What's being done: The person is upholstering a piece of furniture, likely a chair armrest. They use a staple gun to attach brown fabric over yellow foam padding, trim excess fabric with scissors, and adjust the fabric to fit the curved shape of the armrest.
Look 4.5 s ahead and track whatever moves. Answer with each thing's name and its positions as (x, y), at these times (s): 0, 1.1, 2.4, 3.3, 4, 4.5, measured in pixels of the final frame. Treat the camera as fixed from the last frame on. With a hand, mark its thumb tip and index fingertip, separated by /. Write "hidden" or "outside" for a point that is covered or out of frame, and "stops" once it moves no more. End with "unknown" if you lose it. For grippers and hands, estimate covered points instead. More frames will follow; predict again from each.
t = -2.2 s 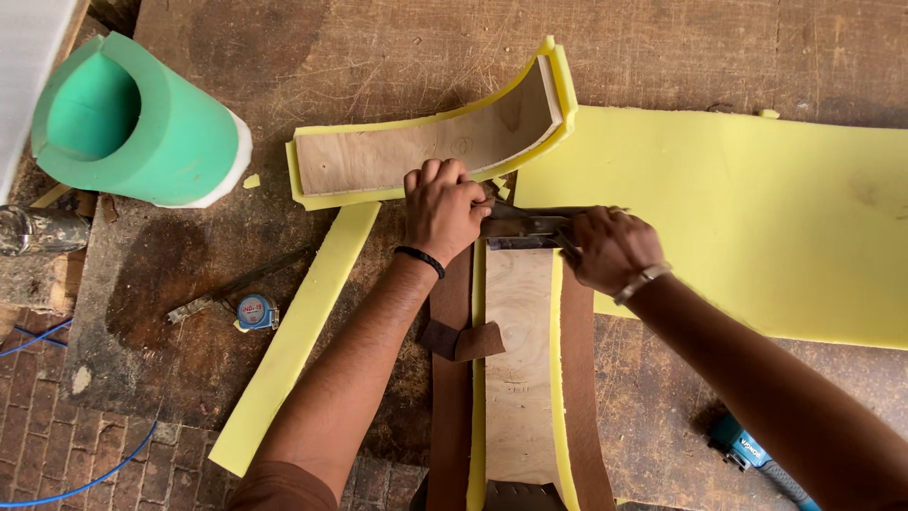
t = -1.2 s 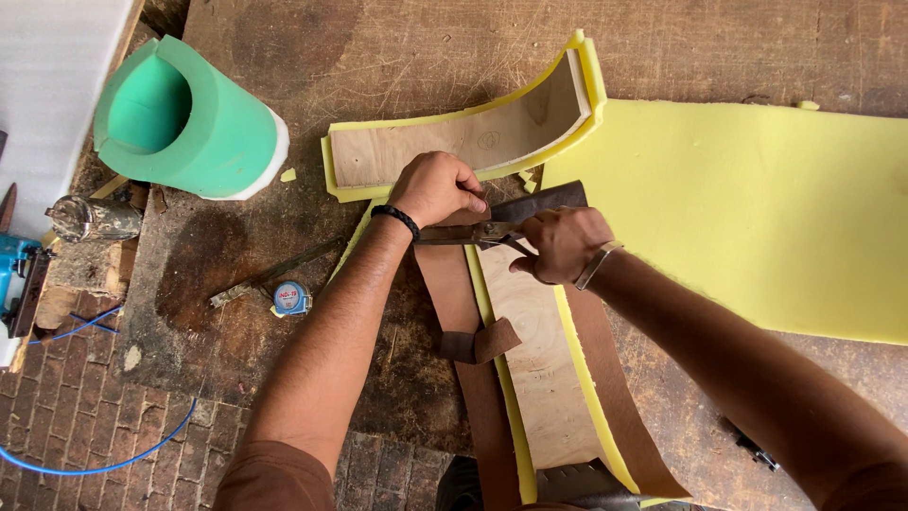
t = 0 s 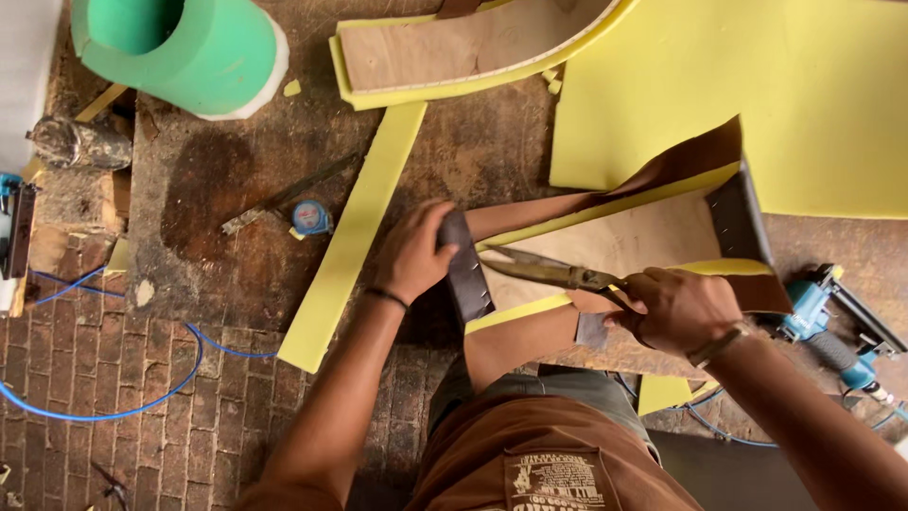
large brass-handled scissors: (582, 278) (546, 256) (471, 304) (466, 302) (659, 359) (816, 289)
curled brown fabric strip: (592, 318) (592, 318) (592, 318) (592, 318) (633, 335) (532, 280)
small dark fabric scrap: hidden hidden (425, 243) (412, 233) (346, 185) (292, 145)
left hand: (456, 250)/(447, 205) (470, 252)/(472, 243) (426, 261)/(422, 256) (406, 252)/(402, 248) (595, 340)/(622, 322) (506, 264)/(510, 258)
right hand: (611, 316)/(634, 303) (569, 280)/(580, 255) (498, 324)/(491, 358) (460, 327)/(477, 359) (643, 394)/(635, 422) (779, 325)/(775, 342)

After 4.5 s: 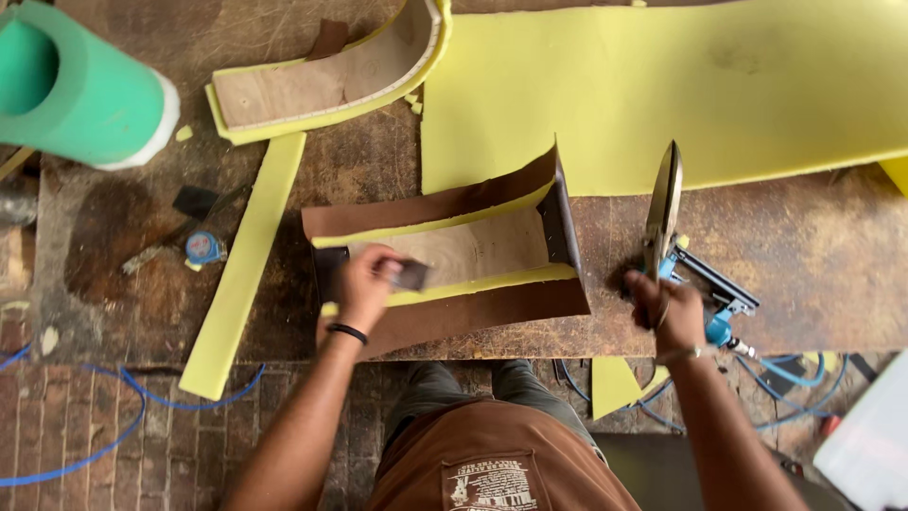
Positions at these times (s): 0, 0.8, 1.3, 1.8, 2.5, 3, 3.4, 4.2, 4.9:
curved plywood armrest with foam and brown fabric: (454, 253) (434, 236) (447, 211) (466, 186) (478, 148) (476, 152) (471, 172) (455, 187) (448, 201)
large brass-handled scissors: (657, 241) (626, 126) stops
blue pneumatic staple gun: (705, 295) (705, 295) (705, 295) (705, 295) (705, 295) (705, 295) (705, 295) (705, 295) (638, 287)
curled brown fabric strip: (404, 273) (225, 195) stops
left hand: (392, 265)/(394, 259) (283, 286)/(336, 274) (409, 239)/(442, 243) (543, 137)/(552, 156) (562, 128)/(564, 157) (563, 156)/(551, 167) (559, 145)/(575, 137) (544, 149)/(528, 133) (536, 149)/(525, 121)
right hand: (632, 279)/(636, 296) (556, 203)/(572, 184) (543, 156)/(551, 132) (529, 148)/(570, 138) (590, 160)/(564, 167) (548, 160)/(535, 181) (540, 187)/(529, 199) (547, 194)/(541, 195) (625, 312)/(642, 275)

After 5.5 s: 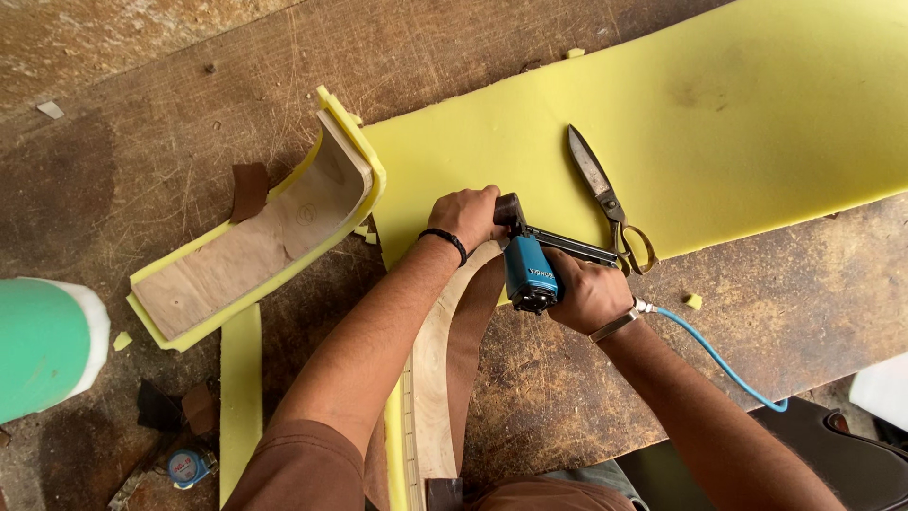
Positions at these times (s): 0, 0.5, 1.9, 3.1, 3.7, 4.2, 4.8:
curved plywood armrest with foam and brown fabric: (440, 334) (442, 331) (418, 377) (403, 278) (422, 267) stops
blue pneumatic staple gun: (546, 267) (567, 312) (583, 312) (583, 312) (583, 312) (524, 369) (491, 396)
left hand: (505, 234)/(490, 202) (508, 238)/(486, 206) (455, 444)/(422, 427) (398, 423)/(416, 400) (434, 411)/(417, 398) (431, 412)/(409, 401) (434, 409)/(414, 395)
right hand: (555, 292)/(545, 246) (561, 335)/(562, 287) (453, 485)/(436, 478) (422, 406)/(429, 412) (572, 372)/(583, 316) (524, 399)/(531, 363) (494, 420)/(505, 385)

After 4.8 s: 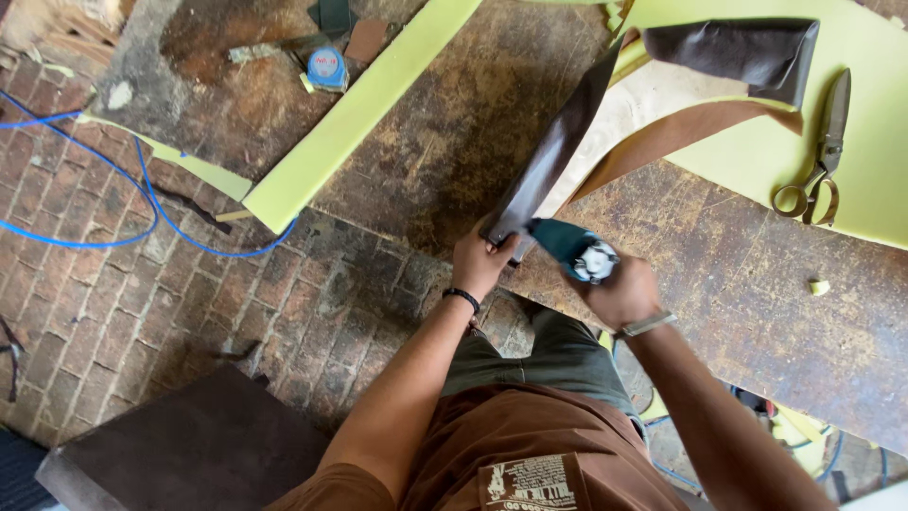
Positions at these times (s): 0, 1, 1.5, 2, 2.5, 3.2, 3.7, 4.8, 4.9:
curved plywood armrest with foam and brown fabric: (624, 111) (618, 152) (641, 174) (648, 178) (613, 191) (599, 171) (594, 175) (611, 173) (607, 173)
blue pneumatic staple gun: (582, 255) (708, 294) (708, 294) (708, 294) (708, 294) (670, 240) (664, 197) (691, 263) (691, 263)
left hand: (516, 237)/(504, 217) (706, 89)/(698, 116) (708, 159)/(718, 147) (698, 167)/(715, 133) (675, 172)/(690, 143) (667, 144)/(663, 122) (663, 140)/(661, 121) (691, 158)/(705, 143) (690, 157)/(696, 140)
right hand: (571, 273)/(595, 260) (722, 130)/(678, 132) (679, 175)/(676, 169) (680, 188)/(659, 192) (651, 183)/(641, 190) (662, 266)/(688, 239) (663, 220)/(683, 203) (677, 189)/(675, 187) (657, 229)/(686, 233)

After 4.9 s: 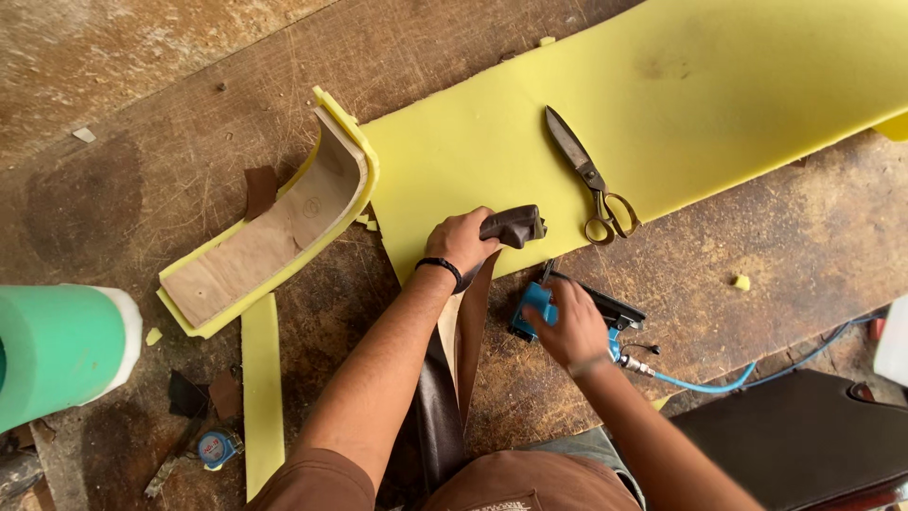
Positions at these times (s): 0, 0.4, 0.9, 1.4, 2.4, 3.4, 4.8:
curved plywood armrest with foam and brown fabric: (457, 309) (456, 311) (460, 313) (464, 317) (462, 332) (460, 313) (444, 327)
blue pneumatic staple gun: (575, 315) (559, 304) (528, 276) (521, 280) (586, 321) (586, 321) (489, 293)
left hand: (498, 243)/(492, 221) (496, 238)/(489, 213) (494, 237)/(494, 217) (489, 240)/(490, 216) (463, 292)/(458, 255) (470, 293)/(458, 253) (448, 277)/(431, 251)
right hand: (528, 315)/(552, 289) (556, 328)/(565, 292) (538, 310)/(540, 258) (534, 313)/(537, 266) (472, 315)/(449, 300) (493, 272)/(478, 273) (503, 308)/(511, 280)

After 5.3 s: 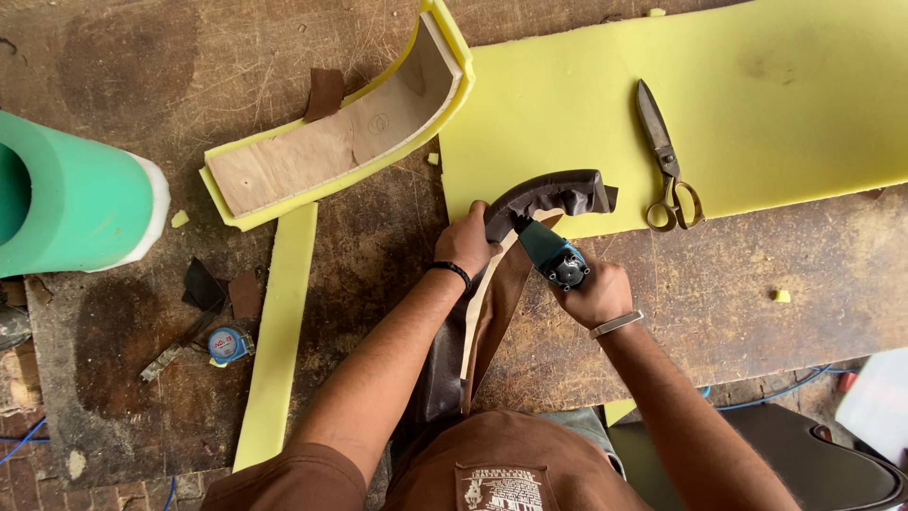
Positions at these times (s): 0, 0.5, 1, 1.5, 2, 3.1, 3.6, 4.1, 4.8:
curved plywood armrest with foam and brown fabric: (482, 284) (483, 280) (484, 282) (482, 286) (484, 280) (506, 278) (485, 286) (474, 287) (478, 277)
blue pneumatic staple gun: (558, 258) (561, 251) (586, 274) (546, 269) (612, 298) (612, 298) (606, 307) (515, 291) (509, 304)
left hand: (499, 249)/(482, 211) (499, 245)/(480, 213) (499, 247)/(477, 212) (498, 251)/(475, 217) (494, 240)/(498, 213) (511, 302)/(494, 255) (471, 295)/(447, 248) (467, 292)/(446, 246) (475, 291)/(448, 252)
right hand: (556, 280)/(570, 254) (560, 278)/(574, 267) (577, 298)/(583, 288) (552, 293)/(565, 283) (550, 306)/(558, 281) (519, 280)/(506, 287) (582, 341)/(613, 288) (521, 296)/(535, 272) (514, 319)/(528, 287)

